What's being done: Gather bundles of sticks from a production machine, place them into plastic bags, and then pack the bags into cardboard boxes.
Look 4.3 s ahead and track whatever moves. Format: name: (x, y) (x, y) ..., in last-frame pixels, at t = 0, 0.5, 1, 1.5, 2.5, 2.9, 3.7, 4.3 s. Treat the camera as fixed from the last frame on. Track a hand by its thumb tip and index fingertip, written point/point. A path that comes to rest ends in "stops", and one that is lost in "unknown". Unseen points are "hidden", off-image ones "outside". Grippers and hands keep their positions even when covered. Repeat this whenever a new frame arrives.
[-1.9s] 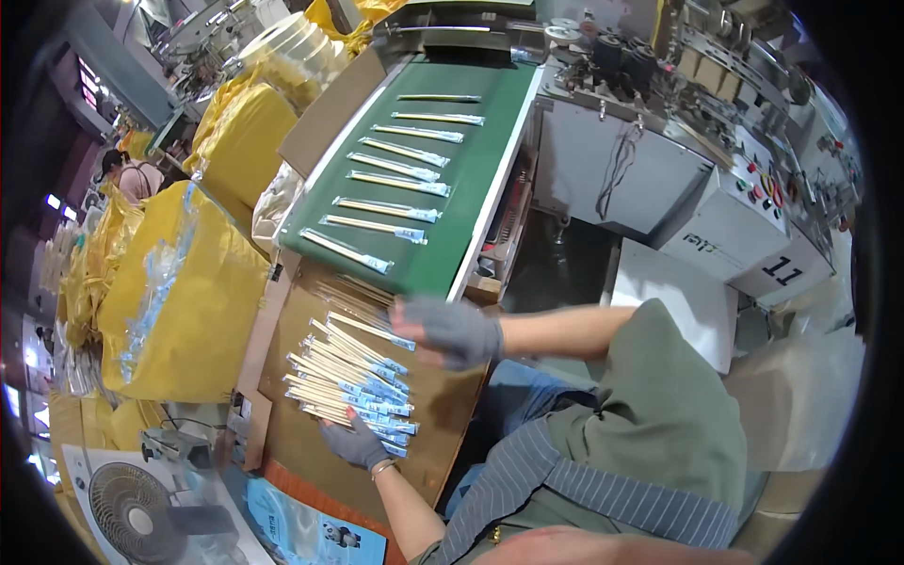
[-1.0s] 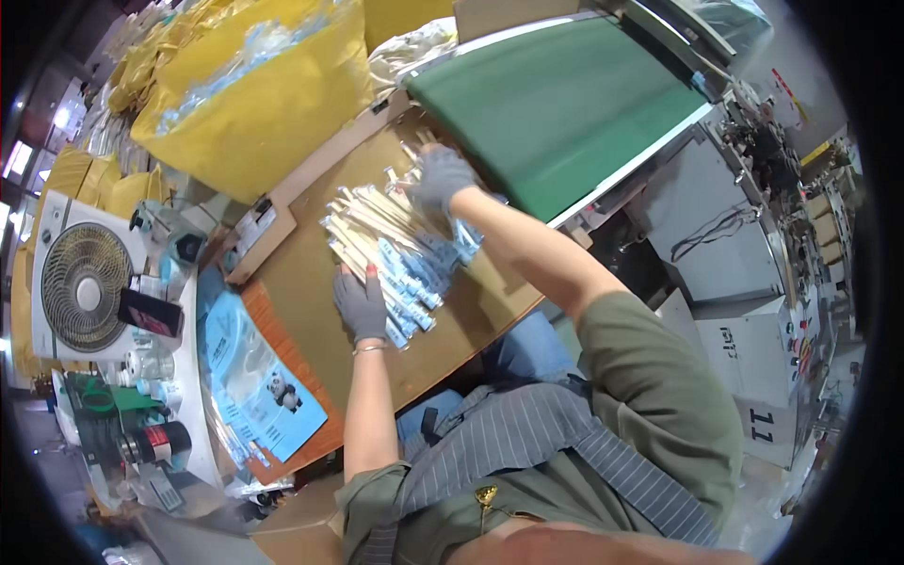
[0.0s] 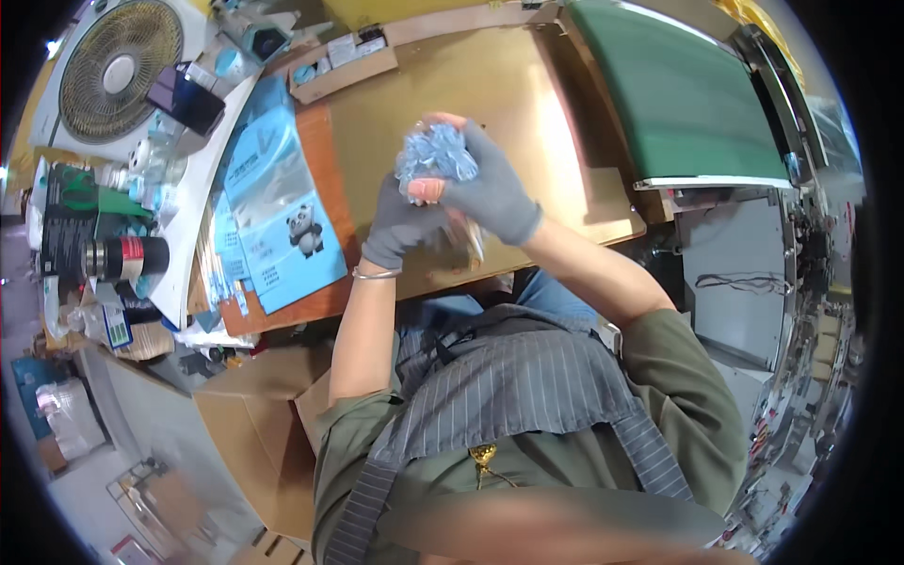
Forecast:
bundle of wrapped chopsticks: (441, 184) (507, 290) (508, 287) (512, 286) (498, 295) (479, 295) (366, 115) (405, 181)
blue panda-print plastic bag: (277, 205) (277, 205) (284, 192) (281, 194) (315, 204) (373, 212) (371, 123) (400, 253)
left hand: (467, 210)/(444, 155) (309, 263)/(300, 252) (292, 275)/(284, 256) (303, 281)/(294, 262) (327, 248)/(320, 254) (428, 237)/(420, 221) (303, 104)/(306, 81) (413, 263)/(457, 247)
right hand: (423, 200)/(430, 119) (459, 242)/(457, 252) (463, 236)/(459, 243) (469, 233)/(463, 241) (442, 252)/(416, 238) (437, 238)/(423, 227) (465, 66)/(452, 56) (375, 303)/(362, 298)

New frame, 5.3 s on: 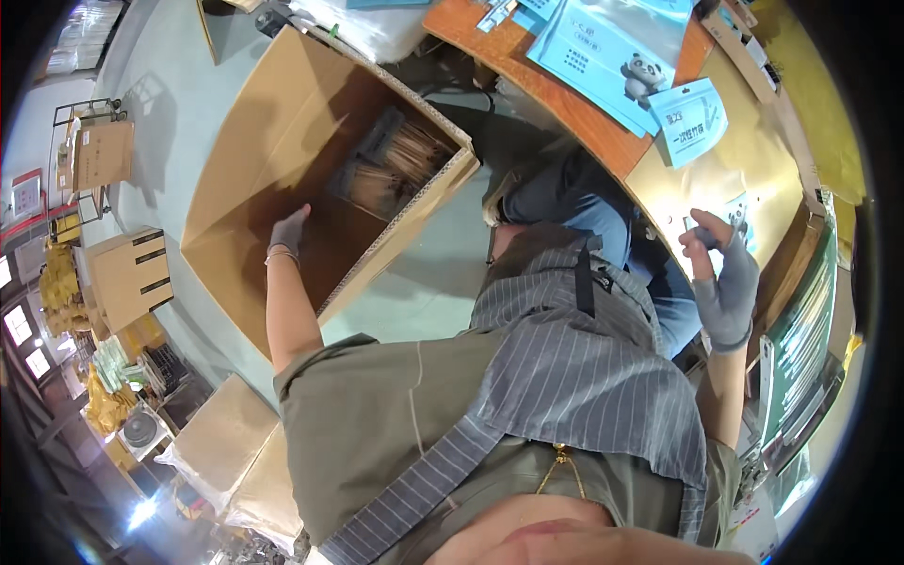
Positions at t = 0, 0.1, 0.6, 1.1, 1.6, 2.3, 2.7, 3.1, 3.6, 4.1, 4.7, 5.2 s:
blue panda-print plastic bag: (710, 172) (710, 172) (710, 172) (683, 110) (692, 66) stops
bundle of wrapped chopsticks: hidden hidden (776, 274) (776, 274) (765, 231) (734, 191) (736, 194) (748, 206) stops
left hand: (306, 207)/(302, 218) (300, 191)/(302, 201) (631, 176)/(620, 162) outside (738, 207)/(743, 176) (731, 179)/(736, 143) (732, 181)/(736, 142) (731, 174)/(728, 143) (731, 159)/(727, 122) stops
right hand: (695, 244)/(696, 212) (694, 245)/(695, 215) (668, 294)/(679, 274) (696, 337)/(708, 322) (774, 225)/(785, 241) (755, 263)/(759, 258) (754, 219)/(755, 223) (720, 276)/(740, 285) (722, 270)/(736, 274) (721, 271)/(736, 275) unknown

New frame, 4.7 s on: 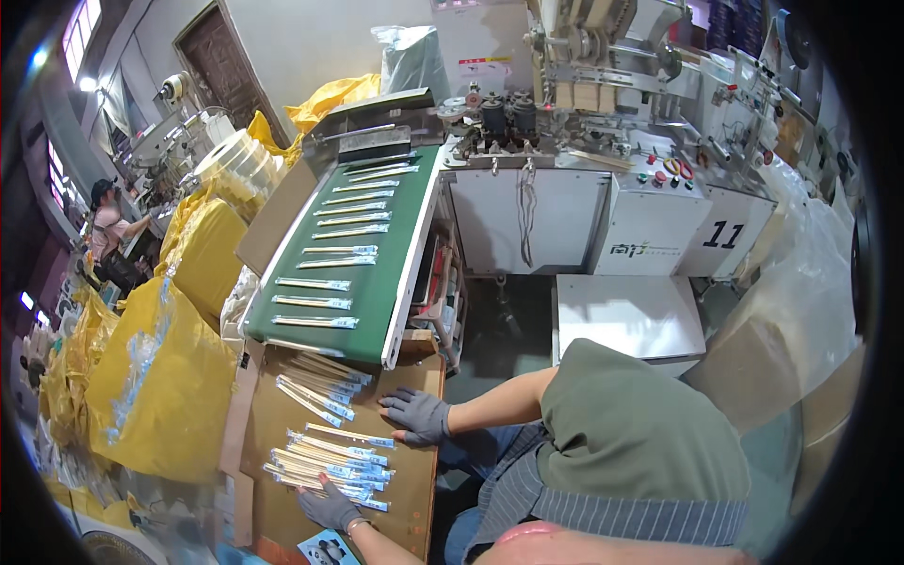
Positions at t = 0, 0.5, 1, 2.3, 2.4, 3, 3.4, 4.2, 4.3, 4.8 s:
bundle of wrapped chopsticks: (332, 469) (332, 469) (332, 469) (332, 469) (332, 469) (332, 469) (331, 465) (325, 446) (324, 459) (298, 475)
left hand: (318, 476)/(298, 489) (320, 477)/(297, 488) (320, 476)/(297, 487) (325, 479)/(300, 487) (326, 480)/(300, 488) (330, 485)/(302, 490) (331, 481)/(304, 489) (294, 452)/(307, 446) (292, 453)/(307, 443) (340, 477)/(297, 472)

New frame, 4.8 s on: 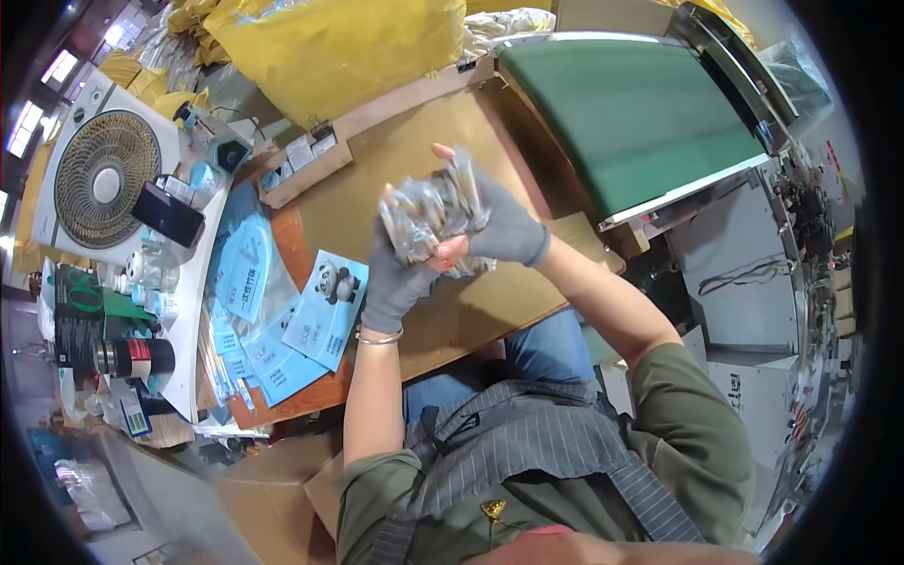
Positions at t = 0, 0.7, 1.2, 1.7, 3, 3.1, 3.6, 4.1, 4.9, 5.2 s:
blue panda-print plastic bag: (284, 294) (284, 305) (342, 340) (333, 370) (396, 292) (412, 295) (383, 491) (295, 558) hidden hidden
bundle of wrapped chopsticks: (435, 219) (504, 401) (488, 413) (491, 403) (418, 352) (435, 342) (350, 493) (289, 552) hidden hidden
left hand: (453, 254)/(417, 204) (379, 329)/(350, 310) (391, 322)/(385, 338) (442, 349)/(436, 338) (310, 312)/(299, 320) (315, 311)/(308, 318) (338, 426)/(371, 389) outside/(287, 553) outside unknown
right hand: (440, 248)/(433, 157) (475, 332)/(469, 334) (435, 356)/(404, 320) (447, 327)/(432, 328) (447, 207)/(447, 198) (466, 197)/(464, 185) (369, 483)/(344, 496) (326, 506)/(286, 503) (370, 444)/(347, 433) (444, 419)/(422, 410)

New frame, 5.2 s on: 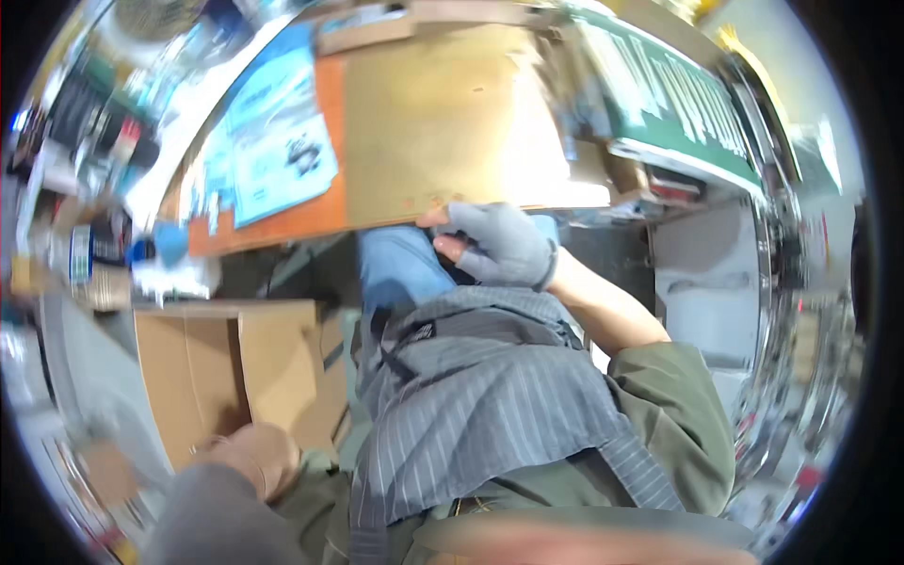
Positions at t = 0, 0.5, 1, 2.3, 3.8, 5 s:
bundle of wrapped chopsticks: (562, 92) (562, 92) (526, 105) (469, 110) stops
right hand: (448, 243)/(430, 226) (533, 179)/(541, 156) (529, 77)/(547, 88) (532, 166)/(540, 160) stops

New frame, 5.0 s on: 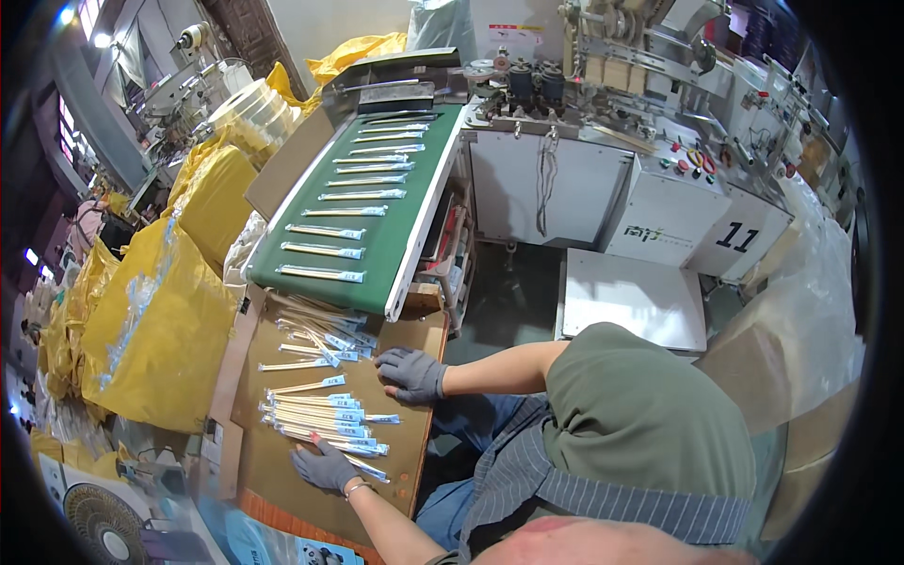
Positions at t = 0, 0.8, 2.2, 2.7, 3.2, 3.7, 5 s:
bundle of wrapped chopsticks: (322, 421) (322, 421) (330, 412) (273, 441) (337, 483) (449, 511) (456, 506)
left hand: (312, 437)/(297, 449) (313, 443)/(299, 454) (296, 424)/(304, 425) (280, 441)/(273, 437) (364, 475)/(332, 465) (356, 556)/(348, 556) outside
right hand: (390, 391)/(386, 378) (395, 395)/(385, 380) (303, 332)/(323, 316) (276, 441)/(270, 430) (328, 503)/(293, 469) (384, 496)/(396, 500) (388, 486)/(393, 491)

